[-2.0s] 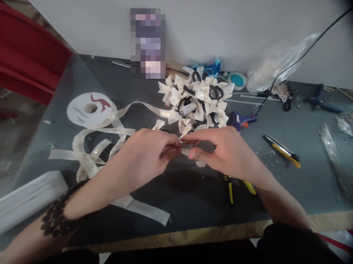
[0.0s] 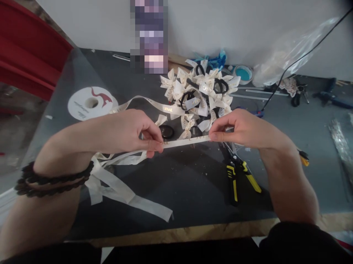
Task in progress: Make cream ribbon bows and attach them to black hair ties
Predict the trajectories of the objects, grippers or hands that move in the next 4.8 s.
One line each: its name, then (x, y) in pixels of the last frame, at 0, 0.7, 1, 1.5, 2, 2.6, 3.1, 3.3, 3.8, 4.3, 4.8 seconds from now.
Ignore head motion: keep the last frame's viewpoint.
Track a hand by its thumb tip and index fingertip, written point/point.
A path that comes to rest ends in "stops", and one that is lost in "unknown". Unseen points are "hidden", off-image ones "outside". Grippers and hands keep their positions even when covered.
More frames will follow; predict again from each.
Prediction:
short cream ribbon piece with gold lettering: (185, 142) (172, 121) (166, 134) (189, 128) (191, 135) (188, 130) (190, 133) (191, 133) (191, 141) (189, 141) (191, 139)
left hand: (160, 146)/(155, 154) (173, 126)/(148, 130) (155, 121)/(132, 128) (169, 102)/(179, 117) (183, 127)/(181, 127) (173, 124)/(179, 133) (176, 130)/(174, 139) (185, 134)/(190, 128) (175, 144)/(162, 139) (181, 142)/(166, 137) (195, 143)/(186, 139)
right hand: (207, 139)/(210, 142) (190, 143)/(190, 143) (197, 149)/(194, 151) (219, 124)/(204, 133) (216, 125)/(212, 125) (190, 131)/(188, 131) (190, 134)/(194, 133) (194, 132)/(198, 130) (231, 149)/(228, 138) (212, 136)/(215, 133) (199, 132)/(202, 120)

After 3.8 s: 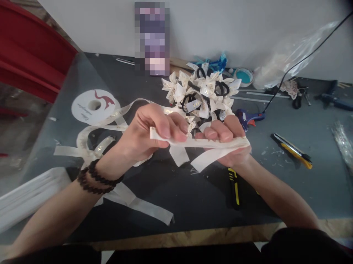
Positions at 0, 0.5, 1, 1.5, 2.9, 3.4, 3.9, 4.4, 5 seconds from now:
short cream ribbon piece with gold lettering: (193, 143) (190, 143) (192, 141) (191, 132) (185, 136) (188, 138) (191, 139) (193, 135) (198, 139)
left hand: (177, 146)/(164, 141) (183, 144)/(167, 139) (196, 145)/(188, 141) (197, 144)/(191, 132) (195, 146)/(179, 139) (196, 144)/(181, 140) (188, 144)/(184, 145) (188, 138)/(185, 150) (192, 144)/(192, 155)
right hand: (233, 152)/(229, 140) (214, 138)/(217, 135) (201, 134)/(203, 122) (191, 134)/(197, 128) (187, 142)/(190, 136) (191, 131)/(196, 134) (189, 134)/(192, 138) (188, 134)/(193, 138) (193, 131)/(197, 136)

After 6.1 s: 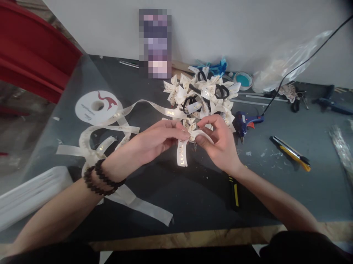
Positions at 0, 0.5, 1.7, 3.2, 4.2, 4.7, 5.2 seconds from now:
left hand: (192, 137)/(184, 137) (190, 137)/(184, 137) (196, 129)/(188, 128) (176, 135)/(172, 137) (196, 141)/(191, 137) (195, 142)/(190, 141) (197, 139)/(193, 137)
right hand: (194, 135)/(200, 128) (199, 134)/(192, 135) (197, 129)/(197, 132) (194, 129)/(197, 135) (200, 131)/(202, 137) (198, 128)/(200, 134) (202, 126)/(198, 131)

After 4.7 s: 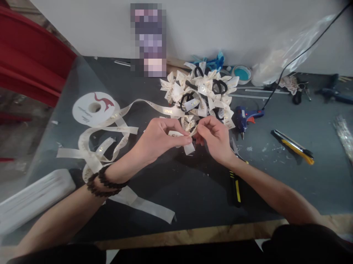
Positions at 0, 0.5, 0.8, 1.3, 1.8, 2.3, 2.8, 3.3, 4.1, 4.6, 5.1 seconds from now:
short cream ribbon piece with gold lettering: (189, 137) (191, 134) (190, 130) (191, 132) (190, 125) (187, 137) (191, 134) (188, 128) (191, 134) (190, 131) (191, 134)
left hand: (194, 139)/(189, 139) (196, 137)/(191, 134) (194, 132)/(191, 129) (189, 131)/(189, 137) (193, 130)/(188, 118) (187, 143)/(191, 114) (194, 138)/(192, 128) (186, 122)/(183, 119) (192, 131)/(191, 132) (189, 126)/(189, 129) (188, 130)/(188, 133)
right hand: (197, 125)/(199, 131) (200, 123)/(197, 128) (191, 129)/(194, 131) (189, 134)/(193, 135) (202, 122)/(199, 125) (186, 137)/(185, 132) (195, 127)/(198, 131) (194, 130)/(197, 125) (192, 134)/(193, 126) (193, 131)/(192, 129) (195, 133)/(194, 134)

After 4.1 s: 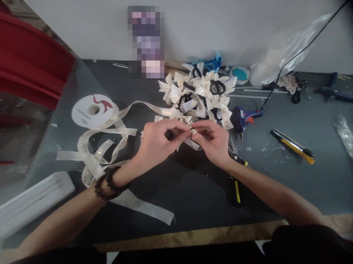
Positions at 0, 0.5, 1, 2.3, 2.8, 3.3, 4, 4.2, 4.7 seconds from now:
left hand: (190, 132)/(189, 133) (186, 127)/(187, 130) (186, 131)/(186, 134) (188, 134)/(178, 137) (191, 139)/(176, 133) (192, 140)/(182, 131) (191, 141)/(188, 130) (191, 142)/(189, 127) (189, 136)/(187, 138)
right hand: (189, 134)/(191, 127) (191, 132)/(190, 130) (192, 134)/(192, 135) (190, 136)/(194, 141) (194, 136)/(189, 133) (194, 135)/(186, 134) (192, 137)/(188, 137) (191, 138)/(191, 139) (192, 136)/(192, 139)

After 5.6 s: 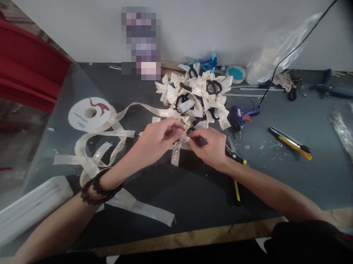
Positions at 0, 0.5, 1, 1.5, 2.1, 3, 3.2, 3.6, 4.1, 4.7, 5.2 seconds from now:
left hand: (185, 133)/(184, 134) (185, 139)/(184, 129) (186, 136)/(184, 128) (183, 134)/(181, 138) (183, 144)/(176, 148) (183, 133)/(183, 127) (185, 134)/(183, 129) (185, 140)/(185, 128) (187, 147)/(182, 143) (188, 146)/(182, 149) (184, 146)/(180, 145)
right hand: (188, 135)/(188, 140) (188, 137)/(184, 134) (188, 133)/(187, 136) (185, 137)/(187, 138) (181, 145)/(184, 144) (185, 138)/(187, 129) (183, 139)/(186, 133) (183, 138)/(186, 137) (184, 138)/(186, 142) (184, 138)/(185, 142) (178, 146)/(185, 145)

